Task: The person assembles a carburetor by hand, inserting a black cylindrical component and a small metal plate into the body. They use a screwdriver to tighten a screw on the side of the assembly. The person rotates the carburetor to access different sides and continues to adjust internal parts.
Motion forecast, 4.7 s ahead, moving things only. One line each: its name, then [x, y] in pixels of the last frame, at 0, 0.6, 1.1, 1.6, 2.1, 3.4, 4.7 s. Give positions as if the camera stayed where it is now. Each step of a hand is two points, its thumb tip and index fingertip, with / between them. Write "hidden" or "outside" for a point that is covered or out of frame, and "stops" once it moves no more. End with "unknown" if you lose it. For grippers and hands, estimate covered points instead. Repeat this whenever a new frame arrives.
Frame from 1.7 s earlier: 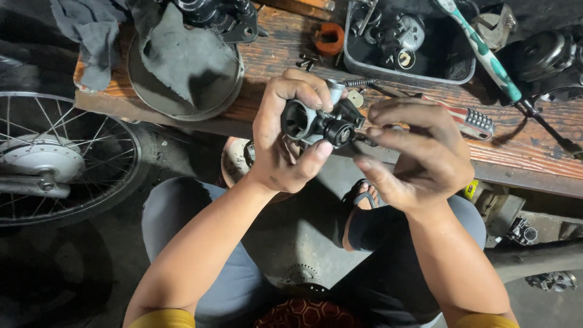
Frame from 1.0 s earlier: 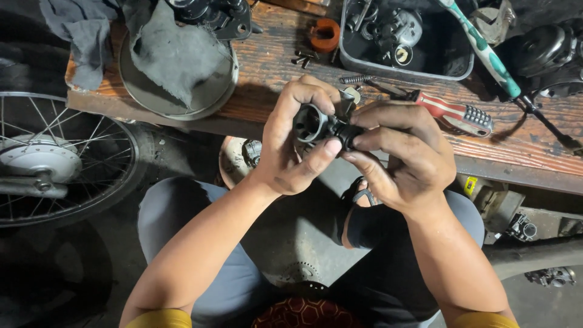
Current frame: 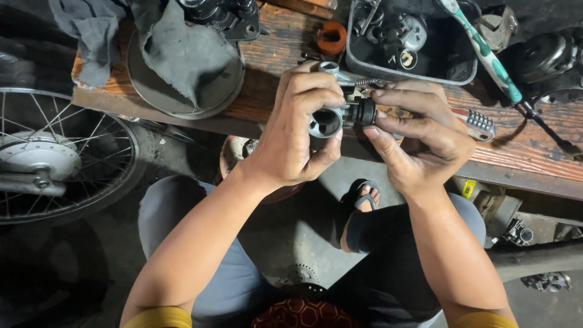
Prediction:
silver carburetor body: [330, 115] [323, 113] [307, 103] [317, 108] [324, 110] [342, 108] [313, 89]
black cylindrical cap: hidden hidden [395, 131] hidden hidden [383, 107] [352, 70]
left hand: [343, 131]/[338, 98] [336, 134]/[333, 97] [318, 127]/[314, 86] [329, 127]/[325, 93] [333, 128]/[331, 95] [351, 130]/[349, 89] [334, 104]/[312, 72]
right hand: [362, 132]/[378, 129] [356, 130]/[372, 126] [423, 94]/[433, 75] [401, 142]/[402, 116] [404, 149]/[400, 127] [380, 128]/[409, 99] [357, 107]/[369, 95]

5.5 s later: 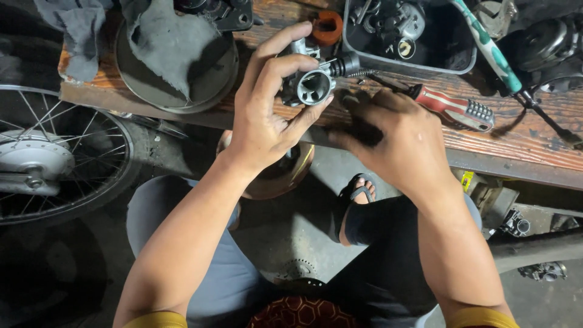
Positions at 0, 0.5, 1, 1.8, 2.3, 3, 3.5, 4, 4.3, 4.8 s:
silver carburetor body: [312, 81] [318, 87] [320, 91] [326, 89] stops
black cylindrical cap: [351, 64] [357, 72] [358, 78] [363, 77] [363, 78] stops
small round metal plate: [351, 118] [351, 137] [379, 116] [372, 150] [366, 151] [382, 116] [376, 110] [359, 106] [336, 92] [387, 76]
left hand: [331, 99]/[313, 65] [334, 105]/[319, 72] [330, 114]/[324, 76] [337, 112]/[330, 75] [339, 114]/[331, 76] [338, 112]/[334, 77] [332, 114]/[333, 77] [333, 114]/[333, 76] [328, 114]/[333, 73] [339, 110]/[332, 70]
right hand: [342, 135]/[353, 109] [353, 153]/[354, 144] [396, 120]/[393, 116] [376, 163]/[381, 155] [368, 166]/[375, 156] [392, 126]/[404, 117] [387, 121]/[396, 101] [371, 114]/[377, 101] [347, 100]/[355, 94] [400, 79]/[380, 62]

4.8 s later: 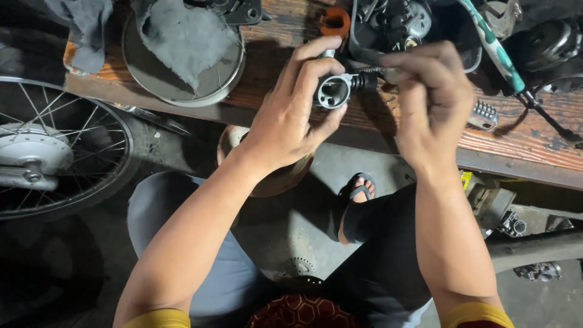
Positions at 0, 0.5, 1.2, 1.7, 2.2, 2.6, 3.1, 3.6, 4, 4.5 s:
small round metal plate: [392, 76] [382, 83] [338, 102] [334, 97] [331, 94] hidden hidden hidden [332, 88] [334, 88]
left hand: [343, 110]/[337, 69] [336, 91]/[337, 76] [343, 123]/[337, 73] [341, 121]/[336, 70] [339, 116]/[333, 64] [339, 115]/[333, 58] [341, 114]/[332, 58] [329, 103]/[334, 57] [326, 97]/[334, 60] [329, 94]/[336, 68]
right hand: [404, 79]/[385, 62] [358, 101]/[366, 71] [345, 109]/[354, 101] [345, 102]/[350, 93] [338, 97]/[339, 88] [337, 92]/[347, 74] [338, 91]/[345, 80] [331, 89]/[344, 73] [345, 89]/[343, 75] [400, 84]/[398, 68]

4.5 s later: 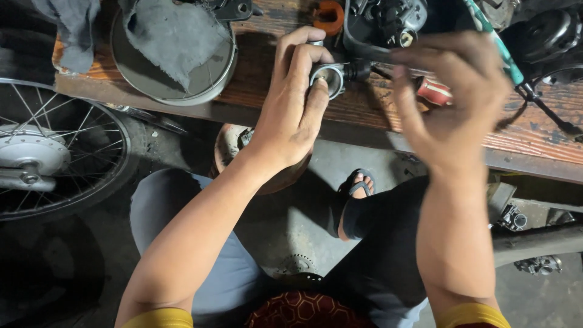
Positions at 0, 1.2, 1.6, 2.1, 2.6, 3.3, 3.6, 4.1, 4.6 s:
right hand: [397, 76]/[394, 59] [396, 93]/[399, 73] [386, 99]/[387, 80] [414, 102]/[426, 88] [376, 94]/[378, 80] [378, 93]/[388, 83] [407, 82]/[411, 62] [376, 95]/[372, 83] [375, 95]/[375, 85]

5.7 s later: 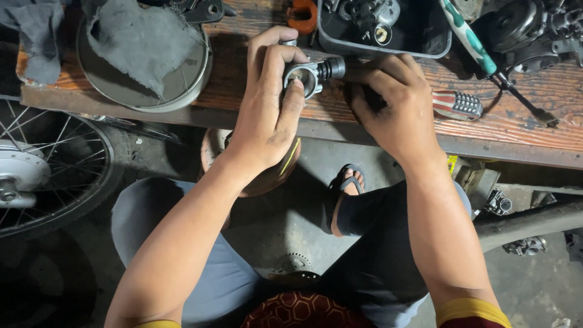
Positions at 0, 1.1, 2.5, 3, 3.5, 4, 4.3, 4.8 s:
silver carburetor body: [302, 77] [302, 76] [310, 78] [313, 83] [314, 83] [315, 84] [312, 84] [305, 72]
black cylindrical cap: [337, 67] [338, 67] [342, 59] [342, 58] [343, 58] [343, 59] [340, 58] [336, 52]
small round metal plate: [302, 79] [302, 78] [308, 78] [312, 83] [314, 84] [315, 86] [312, 86] [305, 74]
stars-and-stripes screwdriver: [446, 102] hidden [410, 121] [382, 133] [382, 132] [383, 133] [380, 135] [371, 136]
tiny brass screw: hidden hidden [346, 77] [314, 85] [315, 85] [317, 87] [316, 88] [308, 79]
left hand: [301, 87]/[304, 59] [301, 88]/[306, 59] [321, 97]/[310, 58] [325, 103]/[310, 62] [327, 103]/[313, 63] [326, 105]/[314, 64] [323, 103]/[312, 63] [324, 95]/[306, 52]
right hand: [358, 93]/[352, 79] [393, 96]/[403, 67] [410, 138]/[425, 108] [381, 148]/[396, 119] [381, 148]/[396, 118] [379, 148]/[401, 127] [382, 157]/[397, 135] [380, 186]/[423, 156]

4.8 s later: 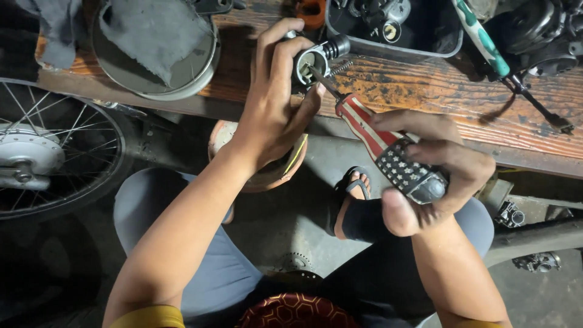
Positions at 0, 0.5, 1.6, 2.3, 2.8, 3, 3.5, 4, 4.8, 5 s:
silver carburetor body: [310, 64] [310, 66] [322, 72] stops
small round metal plate: [309, 66] [309, 66] [322, 78] [320, 77] stops
stars-and-stripes screwdriver: [372, 130] [369, 125] [400, 128] [395, 126] [397, 120] [395, 124] [397, 118] [404, 113] [393, 122] [393, 120]
tiny brass screw: [310, 69] [307, 68] [321, 77] stops
right hand: [379, 182]/[425, 154] [390, 195]/[426, 155] [439, 158]/[473, 125] [423, 148]/[449, 127] [409, 157]/[459, 127] [421, 158]/[454, 124] [424, 143]/[469, 117] [415, 139]/[475, 113] [411, 150]/[459, 120] [424, 141]/[458, 123]

